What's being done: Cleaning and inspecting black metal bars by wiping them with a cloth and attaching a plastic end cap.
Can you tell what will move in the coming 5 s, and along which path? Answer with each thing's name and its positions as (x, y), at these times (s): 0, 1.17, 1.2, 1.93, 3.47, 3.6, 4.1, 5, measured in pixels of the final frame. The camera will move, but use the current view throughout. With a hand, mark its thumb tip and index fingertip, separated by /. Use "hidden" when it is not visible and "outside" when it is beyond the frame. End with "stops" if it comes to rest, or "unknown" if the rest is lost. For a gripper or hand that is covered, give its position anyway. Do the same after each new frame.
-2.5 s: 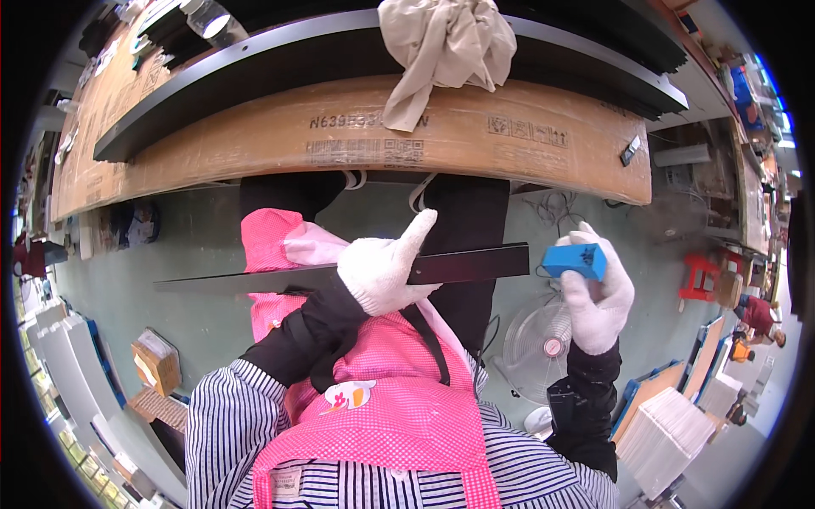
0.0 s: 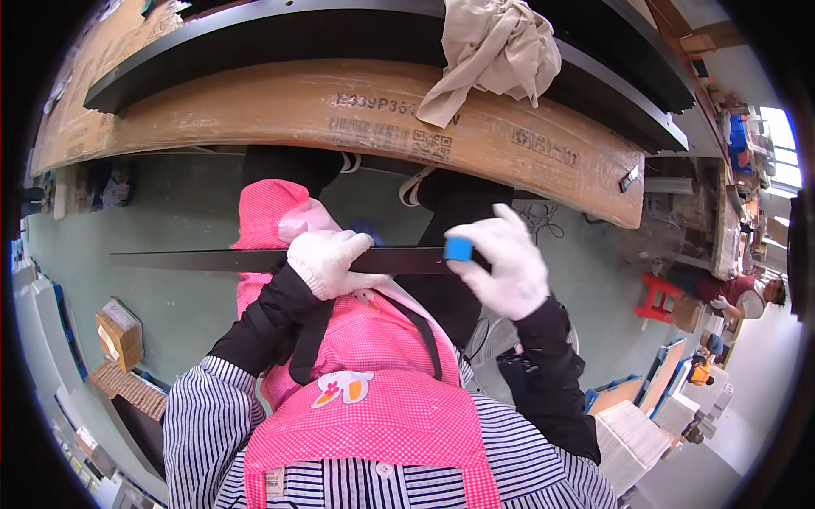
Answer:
long black metal bar: (325, 260) (326, 255) (324, 257) (331, 255) (293, 261) (289, 262) (288, 258) (309, 259)
small blue block: (458, 249) (505, 222) (485, 224) (563, 224) outside outside (390, 8) hidden
beige cloth: (494, 51) (494, 51) (494, 51) (494, 51) (494, 51) (494, 51) (484, 48) (478, 223)
left hand: (384, 279)/(356, 254) (383, 270)/(370, 232) (384, 271)/(372, 231) (382, 271)/(368, 237) (390, 268)/(363, 251) (388, 266)/(361, 250) (383, 261)/(357, 244) (387, 273)/(370, 243)
right hand: (456, 263)/(456, 239) (511, 238)/(517, 199) (492, 241)/(491, 206) (559, 233)/(571, 211) outside (417, 6)/outside (477, 46)/(472, 26) (474, 252)/(466, 233)

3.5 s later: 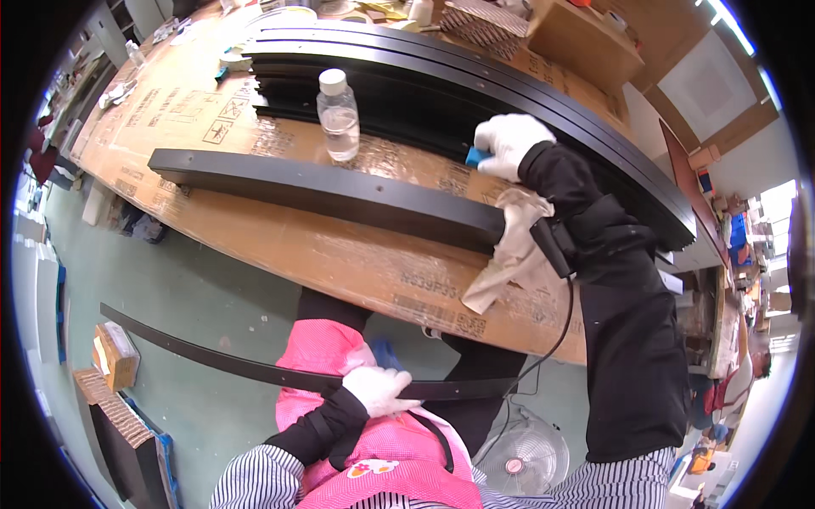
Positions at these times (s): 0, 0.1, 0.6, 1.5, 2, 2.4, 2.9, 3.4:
long black metal bar: (334, 384) (330, 384) (330, 382) (351, 389) (357, 398) (357, 392) (397, 370) (398, 367)
small blue block: (476, 157) (466, 174) (453, 187) hidden hidden hidden hidden hidden
beige cloth: (518, 242) (518, 242) (525, 248) (499, 397) (518, 403) (534, 413) (574, 337) (528, 370)
left hand: (416, 404)/(395, 387) (415, 402)/(394, 386) (412, 399)/(392, 381) (414, 408)/(403, 383) (413, 421)/(402, 399) (414, 410)/(399, 387) (474, 366)/(457, 342) (447, 370)/(435, 350)
right hand: (482, 164)/(485, 151) (473, 181)/(471, 168) (520, 246)/(516, 213) (492, 411)/(489, 399) (521, 416)/(522, 413) (533, 406)/(542, 397) (566, 303)/(571, 298) (503, 343)/(510, 338)

